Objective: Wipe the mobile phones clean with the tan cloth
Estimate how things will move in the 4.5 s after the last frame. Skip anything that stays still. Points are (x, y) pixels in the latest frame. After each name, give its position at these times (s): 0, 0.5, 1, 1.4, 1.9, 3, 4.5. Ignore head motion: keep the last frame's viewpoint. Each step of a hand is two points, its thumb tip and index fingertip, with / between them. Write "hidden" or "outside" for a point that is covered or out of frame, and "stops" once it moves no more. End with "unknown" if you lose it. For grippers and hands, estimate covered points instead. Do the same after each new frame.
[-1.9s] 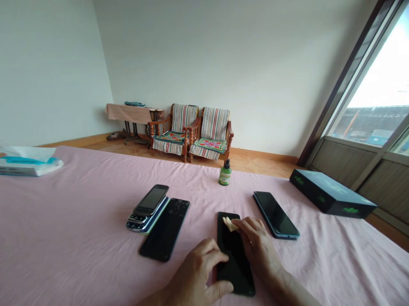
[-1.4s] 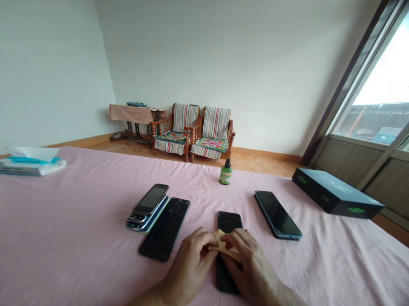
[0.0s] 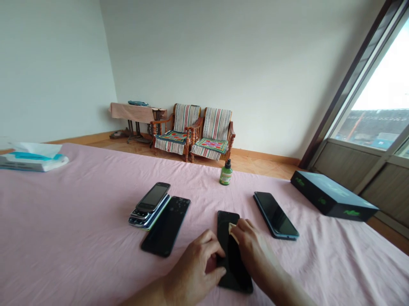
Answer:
tan cleaning cloth: (233, 231) (226, 229) (222, 217) (221, 220) (219, 215) (219, 218) (239, 223)
left hand: (220, 273)/(227, 266) (222, 280)/(226, 266) (223, 301)/(228, 268) (220, 298)/(227, 269) (224, 299)/(230, 269) (228, 301)/(230, 269) (229, 301)/(232, 270)
right hand: (239, 234)/(231, 242) (231, 230)/(226, 241) (225, 218)/(223, 229) (225, 222)/(220, 231) (227, 215)/(220, 223) (224, 215)/(220, 224) (245, 226)/(237, 231)

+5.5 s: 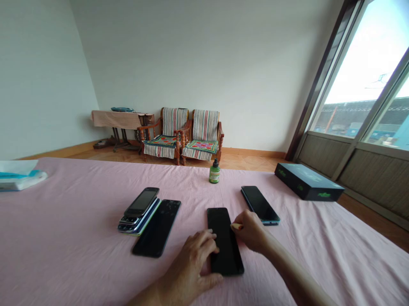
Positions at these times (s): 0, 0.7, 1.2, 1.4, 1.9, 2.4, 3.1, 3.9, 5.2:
tan cleaning cloth: (235, 226) (237, 227) (229, 210) (229, 215) (237, 244) (245, 275) (239, 281) hidden (221, 256)
left hand: (219, 283)/(221, 258) (220, 275)/(221, 256) (218, 274)/(220, 255) (217, 275)/(219, 256) (220, 276)/(221, 255) (217, 289)/(223, 252) (210, 273)/(218, 268) (205, 268)/(214, 266) (216, 277)/(218, 279)
right hand: (235, 226)/(237, 234) (237, 226)/(238, 234) (232, 209)/(226, 212) (233, 218)/(225, 217) (246, 254)/(241, 261) (241, 267)/(243, 291) (234, 270)/(234, 291) (215, 273)/(215, 292) (217, 249)/(218, 268)

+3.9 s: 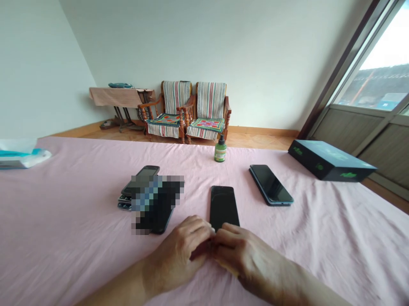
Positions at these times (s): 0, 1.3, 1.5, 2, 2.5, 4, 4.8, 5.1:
tan cleaning cloth: hidden (226, 237) (221, 206) (218, 211) (216, 206) (233, 198) (234, 236) (248, 220)
left hand: (208, 247)/(219, 247) (220, 261)/(223, 260) (217, 264)/(224, 257) (218, 263)/(220, 259) (217, 265)/(218, 266) (212, 261)/(227, 252) (212, 259)/(230, 253) (210, 250)/(225, 228)
right hand: (219, 256)/(219, 272) (222, 230)/(222, 248) (218, 204)/(220, 218) (213, 208)/(205, 215) (216, 203)/(207, 209) (234, 197)/(222, 194) (231, 240)/(219, 242) (245, 224)/(232, 222)

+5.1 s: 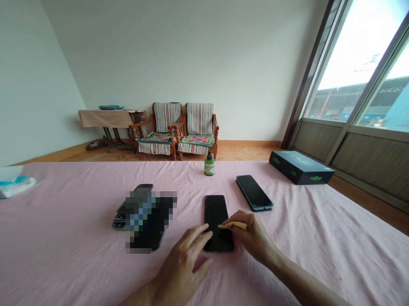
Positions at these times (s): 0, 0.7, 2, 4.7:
tan cleaning cloth: (235, 225) (216, 211) (214, 216) (209, 217)
gold-backed smartphone with black screen: (217, 222) (205, 219) (206, 206) (201, 210)
left hand: (203, 259)/(215, 235) (207, 239)/(212, 222) (205, 230)/(211, 215) (194, 235)/(197, 215)
right hand: (233, 230)/(221, 229) (205, 213)/(201, 215) (211, 212)/(199, 208) (208, 217)/(198, 203)

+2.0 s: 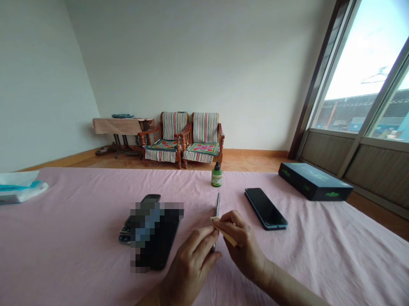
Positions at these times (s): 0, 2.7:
left hand: (217, 250)/(222, 233) (203, 254)/(207, 232)

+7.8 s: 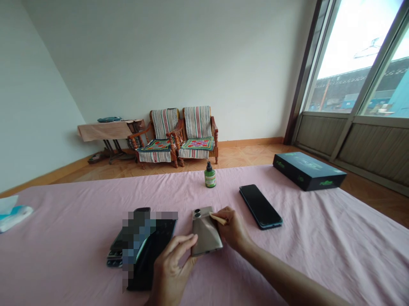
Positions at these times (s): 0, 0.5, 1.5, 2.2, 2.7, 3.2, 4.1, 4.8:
tan cleaning cloth: (219, 219) (227, 238) (211, 257) (216, 246) (225, 261) (213, 266) (207, 231) (198, 227)
gold-backed smartphone with black screen: (206, 230) (205, 230) (206, 233) (205, 233) (208, 239) (206, 241) (205, 245) (204, 245)
left hand: (195, 250)/(199, 239) (195, 249)/(199, 239) (199, 251)/(200, 241) (199, 250)/(201, 241) (205, 267)/(208, 257) (199, 279)/(205, 254) (199, 284)/(206, 257) (197, 272)/(205, 258)
right hand: (215, 219)/(209, 222) (217, 235)/(212, 240) (220, 287)/(202, 270) (223, 279)/(204, 260) (226, 262)/(209, 254) (211, 264)/(207, 274) (213, 233)/(203, 236) (204, 221)/(197, 230)

